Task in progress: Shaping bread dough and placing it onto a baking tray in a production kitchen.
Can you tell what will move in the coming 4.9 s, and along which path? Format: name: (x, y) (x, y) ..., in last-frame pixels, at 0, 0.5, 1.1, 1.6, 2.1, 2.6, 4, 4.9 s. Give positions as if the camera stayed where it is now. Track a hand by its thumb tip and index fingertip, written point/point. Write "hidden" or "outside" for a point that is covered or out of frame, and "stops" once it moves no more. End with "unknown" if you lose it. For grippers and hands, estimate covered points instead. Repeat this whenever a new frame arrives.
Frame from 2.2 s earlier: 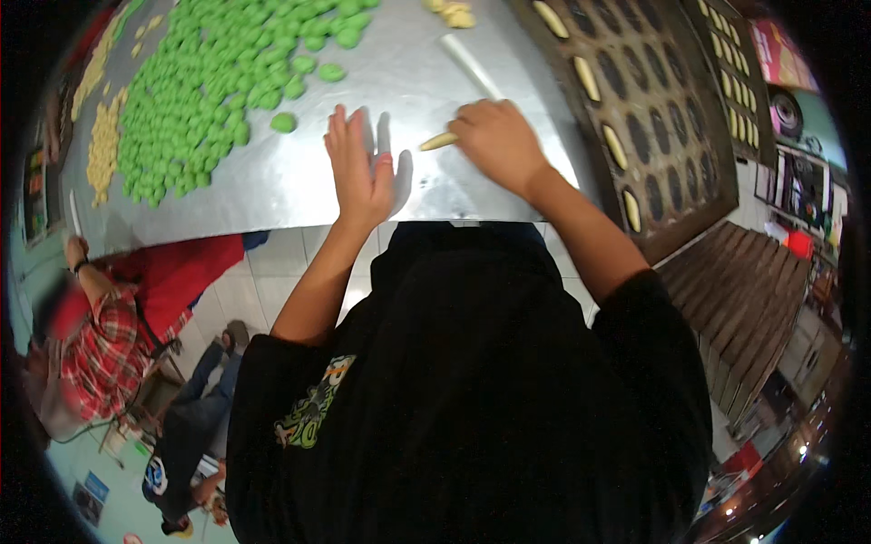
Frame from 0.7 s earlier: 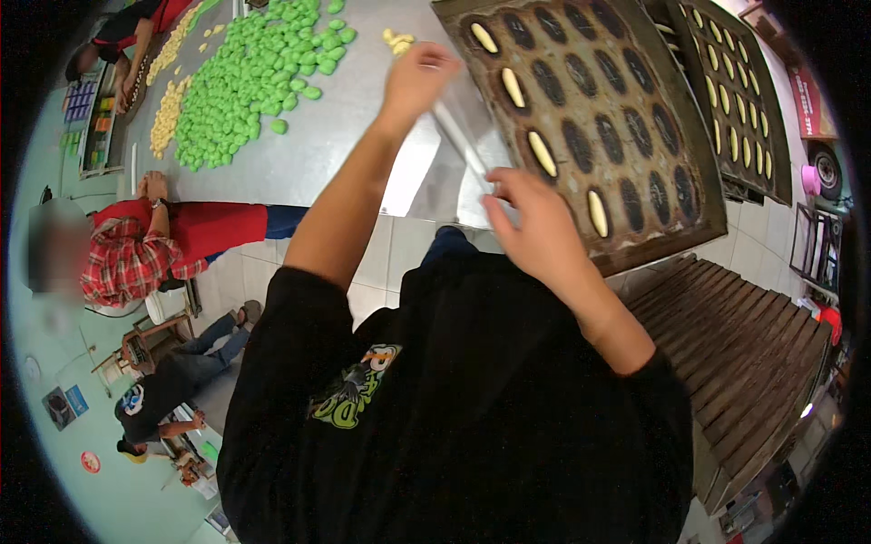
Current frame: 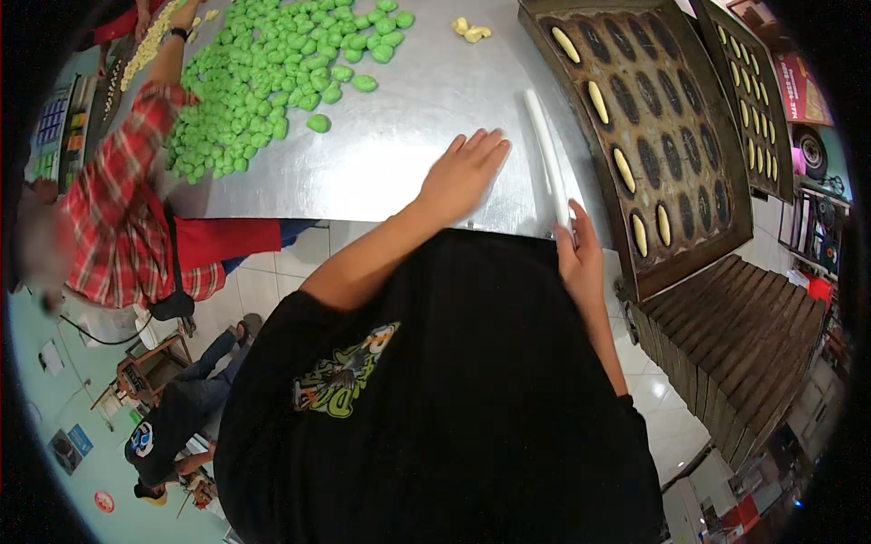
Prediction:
white rolling pin: (548, 160) (486, 164) (472, 157) (531, 100) (535, 105) (535, 105) hidden (545, 94)
yellow dough piece: hidden (495, 150) (489, 138) (495, 145) (497, 160) hidden (636, 152) (646, 159)
left hand: (495, 168)/(499, 133) (464, 179)/(467, 150) (478, 181)/(456, 123) (498, 194)/(476, 108) (484, 220)/(485, 164) (424, 184)/(415, 147) (630, 138)/(641, 137) (457, 35)/(473, 21)
right hand: (561, 232)/(570, 205) (520, 177)/(525, 141) (497, 163)/(519, 122) (550, 153)/(563, 120) (487, 210)/(513, 163) (447, 187)/(478, 139) (635, 169)/(641, 159) (549, 151)/(553, 114)

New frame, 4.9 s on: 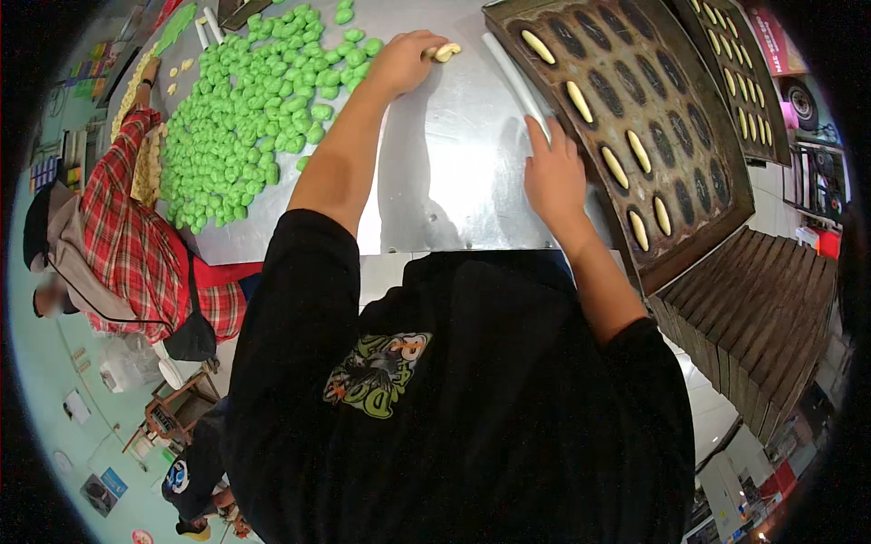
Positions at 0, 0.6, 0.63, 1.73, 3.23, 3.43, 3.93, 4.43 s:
white rolling pin: (524, 98) (494, 202) (492, 206) (495, 175) (526, 124) stops
yellow dough piece: (431, 52) (459, 173) (459, 173) (459, 173) (459, 173) (447, 183) (533, 121) (600, 81)
left hand: (426, 52)/(439, 35) (466, 205)/(470, 168) (458, 209)/(464, 174) (470, 237)/(432, 171) (412, 202)/(385, 165) (408, 202)/(384, 167) (407, 190)/(374, 170) (399, 187)/(361, 169)
right hand: (536, 157)/(534, 118) (543, 219)/(541, 184) (533, 224)/(526, 193) (522, 196)/(521, 169) (424, 121)/(431, 98) (464, 164)/(461, 143) (609, 46)/(614, 22) (599, 90)/(602, 75)

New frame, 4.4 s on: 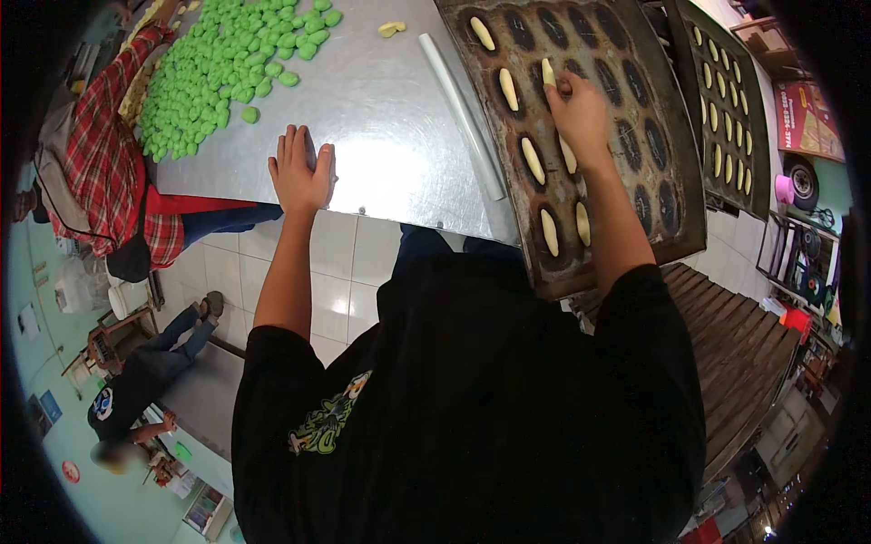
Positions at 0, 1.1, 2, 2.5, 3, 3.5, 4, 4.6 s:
white rolling pin: (465, 116) (494, 138) (409, 142) (400, 103) (391, 123) (454, 87) (453, 76) (453, 76)
yellow dough piece: (391, 29) (417, 63) (401, 111) (407, 116) (397, 106) (400, 108) (402, 108) (395, 128)
left hand: (328, 148)/(301, 127) (418, 78)/(430, 64) (365, 153)/(371, 130) (376, 74)/(366, 42) (374, 130)/(358, 92) (398, 167)/(360, 93) (408, 169)/(392, 89) (379, 187)/(362, 131)
right hand: (550, 88)/(558, 75) (490, 185)/(495, 149) (439, 158)/(433, 130) (401, 78)/(433, 45) (402, 136)/(421, 92) (464, 132)/(470, 97) (398, 125)/(422, 84) (392, 139)/(420, 94)

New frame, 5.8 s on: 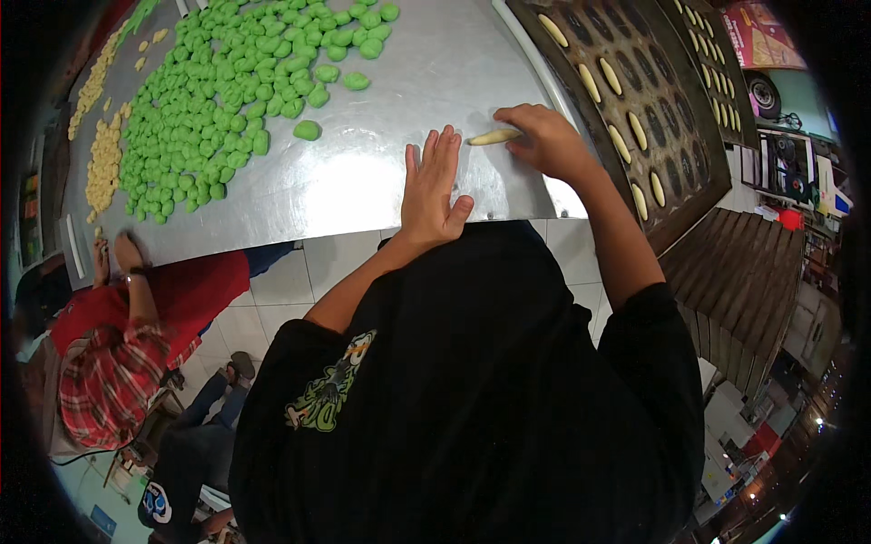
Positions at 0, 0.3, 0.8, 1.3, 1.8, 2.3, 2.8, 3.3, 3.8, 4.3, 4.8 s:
white rolling pin: (536, 65) (536, 65) (536, 65) (536, 65) (536, 65) (536, 65) (536, 65) (519, 66) (465, 43) (493, 51) (497, 47)
yellow dough piece: (495, 136) (489, 127) (546, 60) (566, 19) (554, 23) (576, 23) stops
left hand: (477, 199)/(452, 134) (480, 192)/(456, 133) (450, 169)/(426, 135) (430, 166)/(416, 145) (432, 168)/(417, 148) (446, 158)/(429, 145) (701, 260)/(709, 245) (750, 458)/(755, 442) outside (128, 129)/(111, 123) (130, 148)/(122, 130)
right hand: (513, 140)/(499, 117) (505, 130)/(500, 118) (551, 61)/(546, 43) (571, 41)/(575, 30) (559, 34)/(560, 27) (569, 56)/(570, 38) (538, 142)/(534, 106) (531, 139)/(520, 107) (452, 108)/(449, 77) (499, 121)/(512, 100) (501, 118)/(520, 101)

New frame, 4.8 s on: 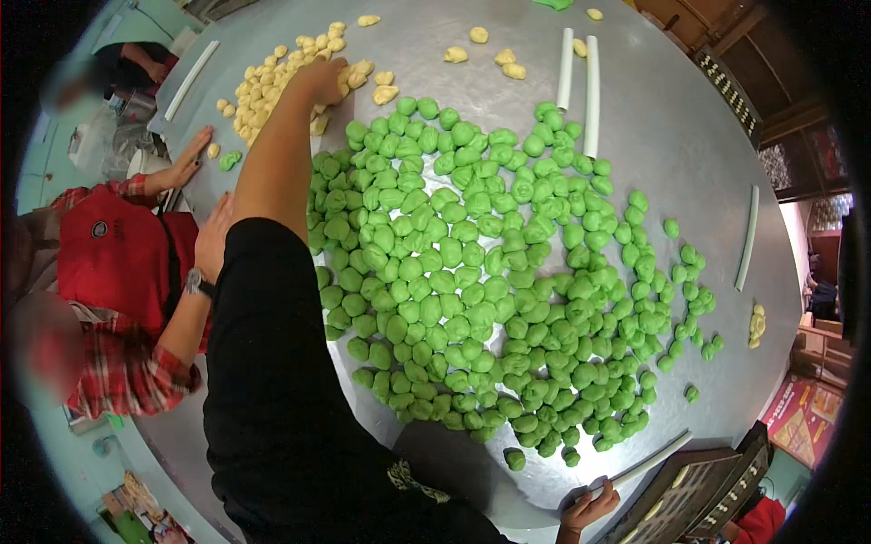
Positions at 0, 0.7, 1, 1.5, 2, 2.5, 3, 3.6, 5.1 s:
white rolling pin: (637, 469) (642, 469) (631, 489) outside outside outside outside outside outside
handful of yellow dough pieces: (340, 79) outside (749, 381) (657, 437) stops
yellow dough piece: hidden hidden hidden hidden (639, 425) (630, 398) (591, 422) (589, 435) hidden
left hand: (335, 100)/(348, 64) outside (725, 393)/(756, 352) (640, 441)/(677, 427) (634, 438)/(644, 427) (634, 410)/(636, 392) (583, 436)/(587, 427) (574, 448)/(579, 438) (558, 518)/(584, 506)
right hand: (589, 494)/(607, 481) (580, 479)/(599, 469) (578, 499)/(596, 487) outside outside outside outside outside outside

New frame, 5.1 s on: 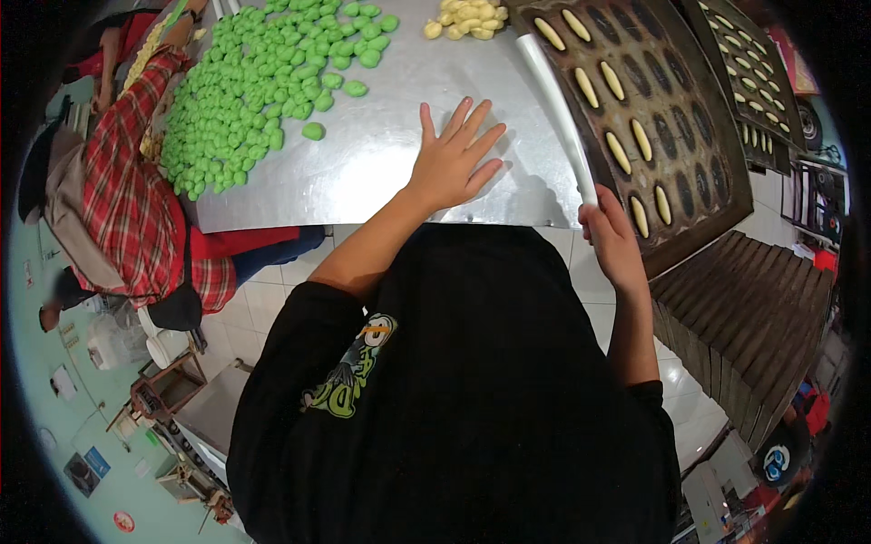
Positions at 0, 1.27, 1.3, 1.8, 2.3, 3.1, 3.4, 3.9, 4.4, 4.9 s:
white rolling pin: (561, 120) (449, 149) (449, 154) (521, 109) (521, 109) (521, 109) (521, 109) (521, 109) (521, 109) (505, 124)
yellow dough piece: hidden (471, 133) (471, 134) (473, 140) (470, 156) (469, 154) (465, 159) (605, 26) stops
left hand: (496, 173)/(496, 133) (461, 173)/(438, 120) (461, 187)/(437, 131) (479, 184)/(452, 100) (453, 215)/(442, 155) (409, 199)/(392, 158) (418, 191)/(395, 154) (417, 172)/(385, 143) (415, 171)/(388, 141) (437, 41)/(433, 24)
right hand: (581, 209)/(573, 194) (481, 156)/(495, 115) (483, 167)/(495, 127) (506, 150)/(520, 111) (461, 196)/(486, 147) (463, 114)/(473, 99) (483, 169)/(481, 155) (608, 37)/(617, 26) (598, 36)/(606, 28) (534, 197)/(538, 150)

